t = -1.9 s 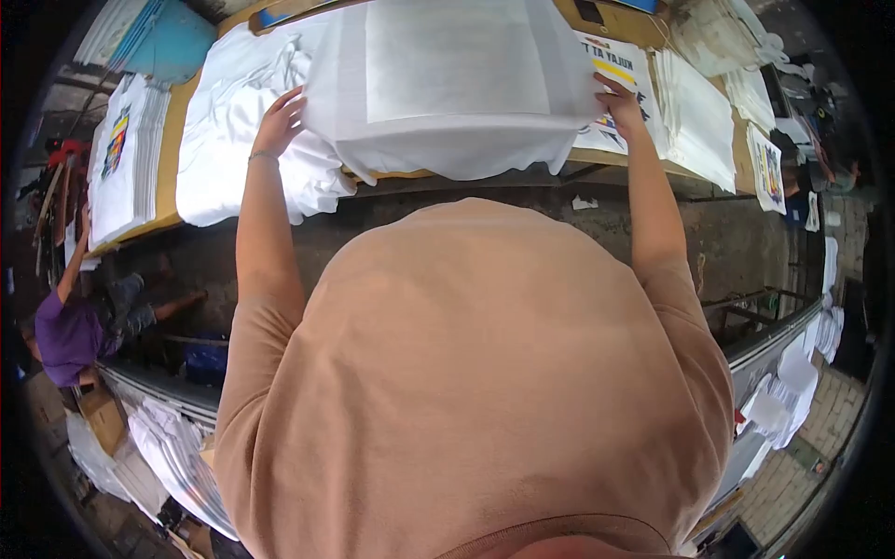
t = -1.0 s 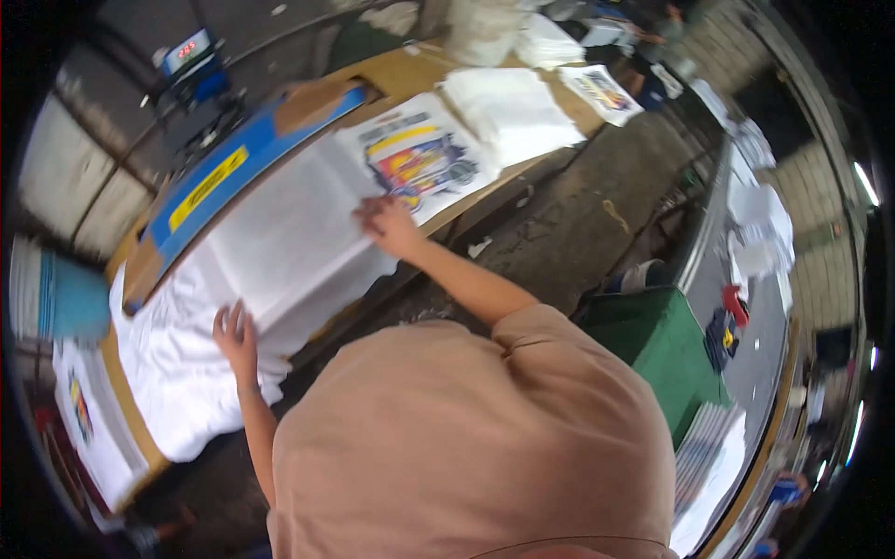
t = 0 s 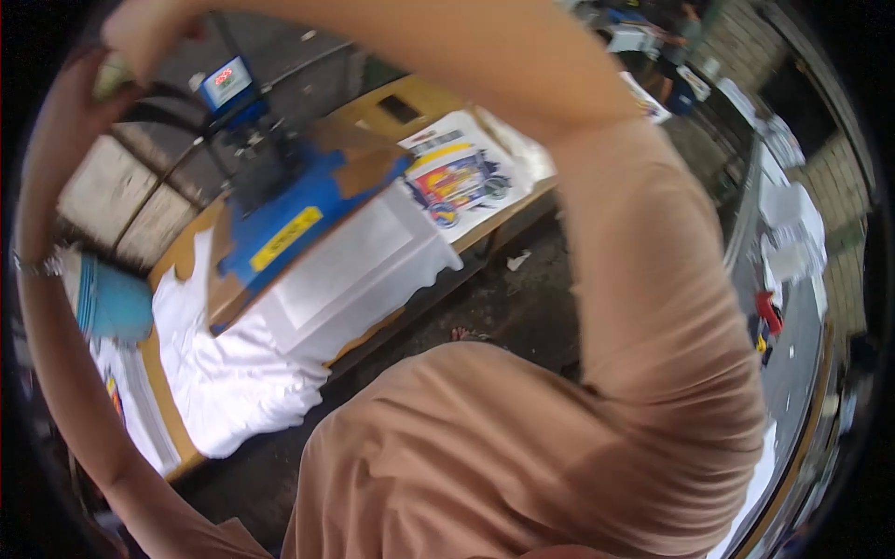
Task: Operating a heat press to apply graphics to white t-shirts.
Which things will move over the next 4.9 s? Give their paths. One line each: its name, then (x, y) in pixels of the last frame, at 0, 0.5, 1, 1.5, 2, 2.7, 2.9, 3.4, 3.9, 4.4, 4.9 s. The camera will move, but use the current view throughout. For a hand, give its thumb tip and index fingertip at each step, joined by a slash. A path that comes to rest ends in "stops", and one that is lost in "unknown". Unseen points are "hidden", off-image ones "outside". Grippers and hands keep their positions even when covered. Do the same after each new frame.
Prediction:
blue heat press top with black lever handle: (273, 196) (307, 234) (310, 229) stops
white t-shirt panel: (238, 377) (238, 377) (238, 377) (238, 377) (238, 377) (247, 367) (245, 366) (240, 379) (245, 393) (390, 403) (530, 405)
right hand: (182, 191)/(182, 161) (369, 314)/(368, 307) (372, 306)/(373, 299) (357, 311)/(351, 287) (246, 366)/(246, 359) (304, 369)/(308, 363) (300, 369)/(305, 361) (303, 369)/(307, 365) (303, 385)/(304, 389) (434, 389)/(431, 388) (553, 420)/(530, 407)

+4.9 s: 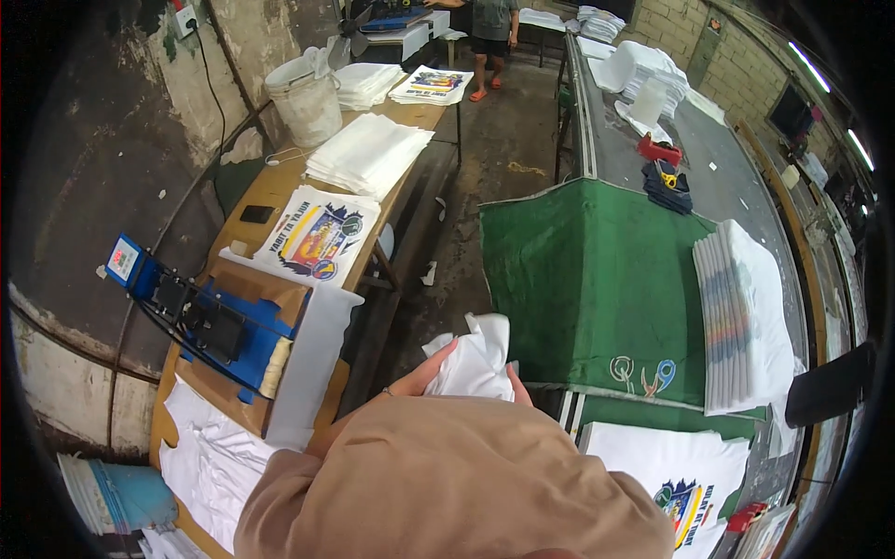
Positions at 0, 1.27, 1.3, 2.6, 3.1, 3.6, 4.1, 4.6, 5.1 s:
white t-shirt panel: (473, 363) (524, 141) (524, 137) (517, 41) (503, 40) (509, 84) (511, 79) stops
left hand: (456, 340)/(479, 355) (518, 132)/(531, 143) (518, 128)/(531, 139) (487, 33)/(492, 37) (471, 40)/(470, 41) (493, 98)/(487, 101) (487, 87)/(482, 91) (492, 99)/(488, 104) (492, 94)/(489, 99)
right hand: (511, 365)/(485, 368) (542, 135)/(524, 138) (542, 131)/(525, 134) (553, 46)/(550, 48) (529, 37)/(527, 39) (545, 87)/(547, 89) (538, 74)/(541, 75) (545, 82)/(548, 84) (544, 82)/(547, 84)

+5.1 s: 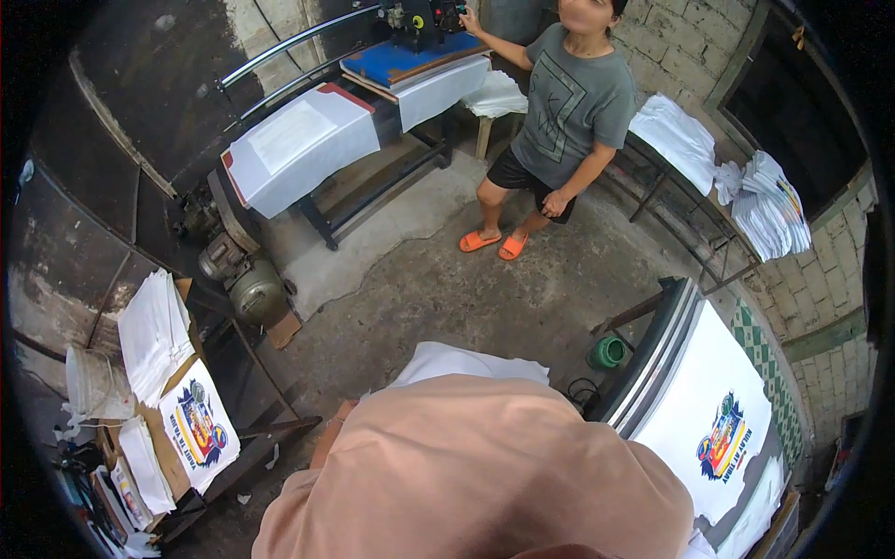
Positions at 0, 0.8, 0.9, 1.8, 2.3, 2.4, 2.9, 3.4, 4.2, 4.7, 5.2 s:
white t-shirt panel: (461, 366) (424, 384) (415, 393) (375, 430) (476, 390) (472, 392) (415, 394) (343, 452) (223, 550) outside hidden
left hand: (365, 397)/(360, 399) (348, 429)/(348, 429) (343, 435)/(343, 434) (330, 485)/(332, 489) (338, 489)/(340, 491) (338, 491)/(341, 493) (337, 511)/(340, 511) (336, 525)/(340, 523) outside unknown
right hand: (514, 401)/(522, 403) (506, 398)/(513, 398) (499, 397)/(507, 397) (445, 396)/(454, 393) (467, 396)/(476, 399) (463, 399)/(472, 402) (406, 400)/(413, 394) (348, 404)/(354, 404) (163, 509)/(165, 511) (127, 534)/(127, 533) unknown

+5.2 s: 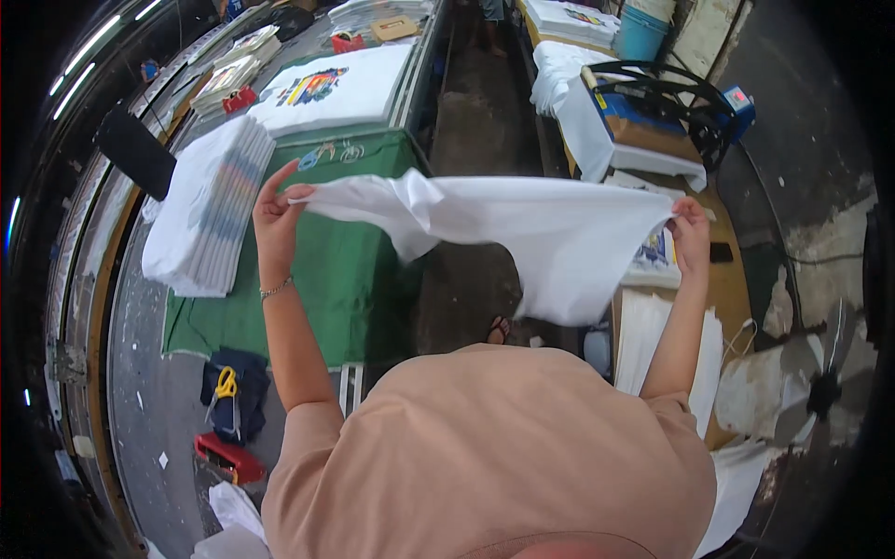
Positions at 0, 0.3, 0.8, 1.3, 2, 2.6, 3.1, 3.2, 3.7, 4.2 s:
white t-shirt panel: (496, 224) (478, 137) (482, 58) (471, 26) (523, 12) (550, 5) (566, 67) (575, 72) stops
left hand: (301, 196)/(286, 162) (317, 114)/(309, 92) (362, 29)/(358, 18) (383, 6)/outside outside outside (578, 35)/(579, 37) (580, 40)/(583, 42) (571, 57)/(578, 60) (588, 87)/(600, 87)
right hand: (673, 213)/(676, 206) (644, 108)/(648, 102) (602, 39)/(602, 30) (591, 33)/(596, 27) (610, 11)/(617, 16) (598, 20)/(609, 22) (626, 97)/(630, 102) (621, 97)/(627, 103) (595, 68)/(603, 69) (621, 105)/(627, 104)

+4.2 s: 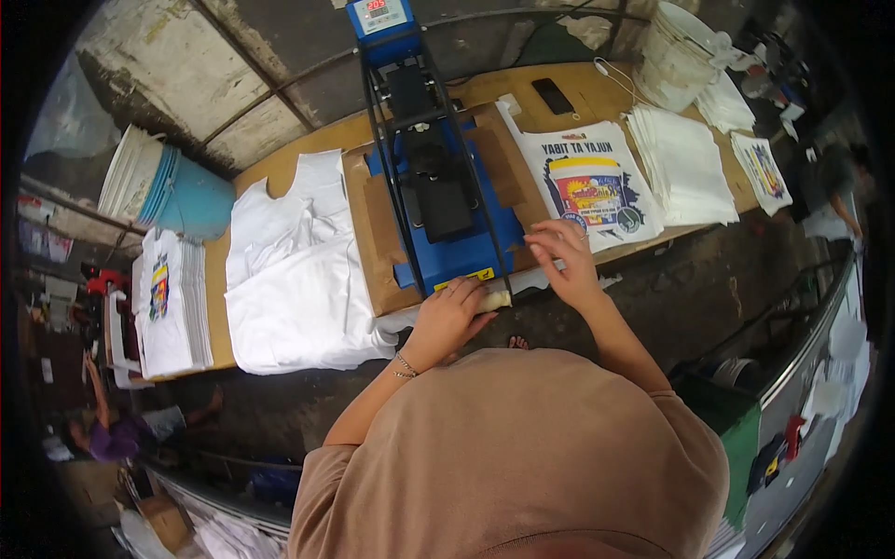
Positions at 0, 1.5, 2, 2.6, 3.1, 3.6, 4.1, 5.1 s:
left hand: (495, 314)/(489, 292) (484, 316)/(465, 297) (470, 314)/(456, 297) (485, 308)/(468, 301) (473, 301)/(464, 301) (479, 301)/(467, 301) (475, 305)/(464, 305) outside
right hand: (539, 251)/(535, 238) (548, 123)/(550, 105) (565, 161)/(561, 140) (510, 315)/(493, 283) (484, 302)/(480, 292) stops

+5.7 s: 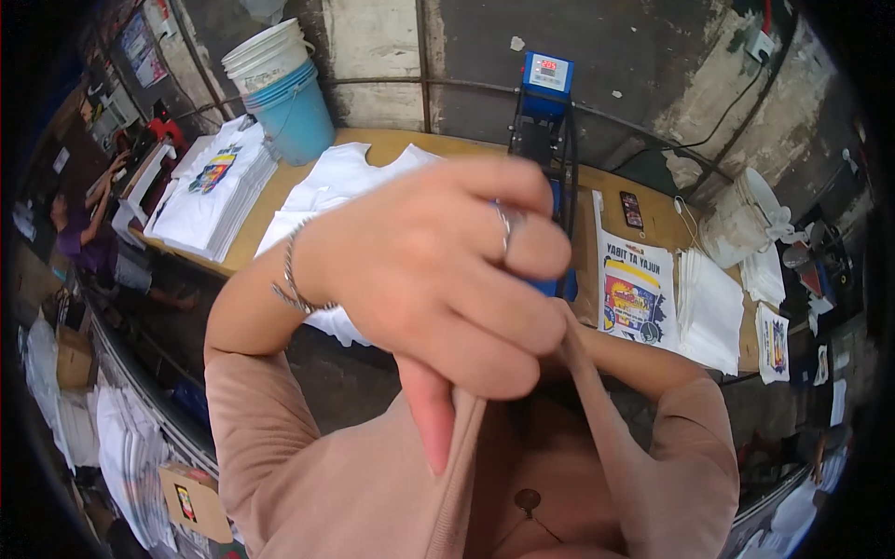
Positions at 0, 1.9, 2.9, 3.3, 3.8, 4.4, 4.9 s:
blue heat press top with black lever handle: (543, 154) (543, 154) (543, 154) (537, 228) (536, 182) stops
white transfer paper sheet: hidden hidden hidden hidden hidden (518, 274) (691, 271)
left hand: (452, 462)/(485, 378) (504, 325)/(506, 315) (504, 325)/(503, 322) (503, 329)/(503, 321) (479, 275)/(472, 225) (429, 297)/(425, 285) (587, 339)/(583, 333)
right hand: (518, 336)/(527, 321) (515, 326)/(519, 325) (520, 333)/(522, 325) (523, 334)/(528, 326) (688, 278)/(688, 267) (568, 290)/(581, 284) (723, 322)/(727, 319)

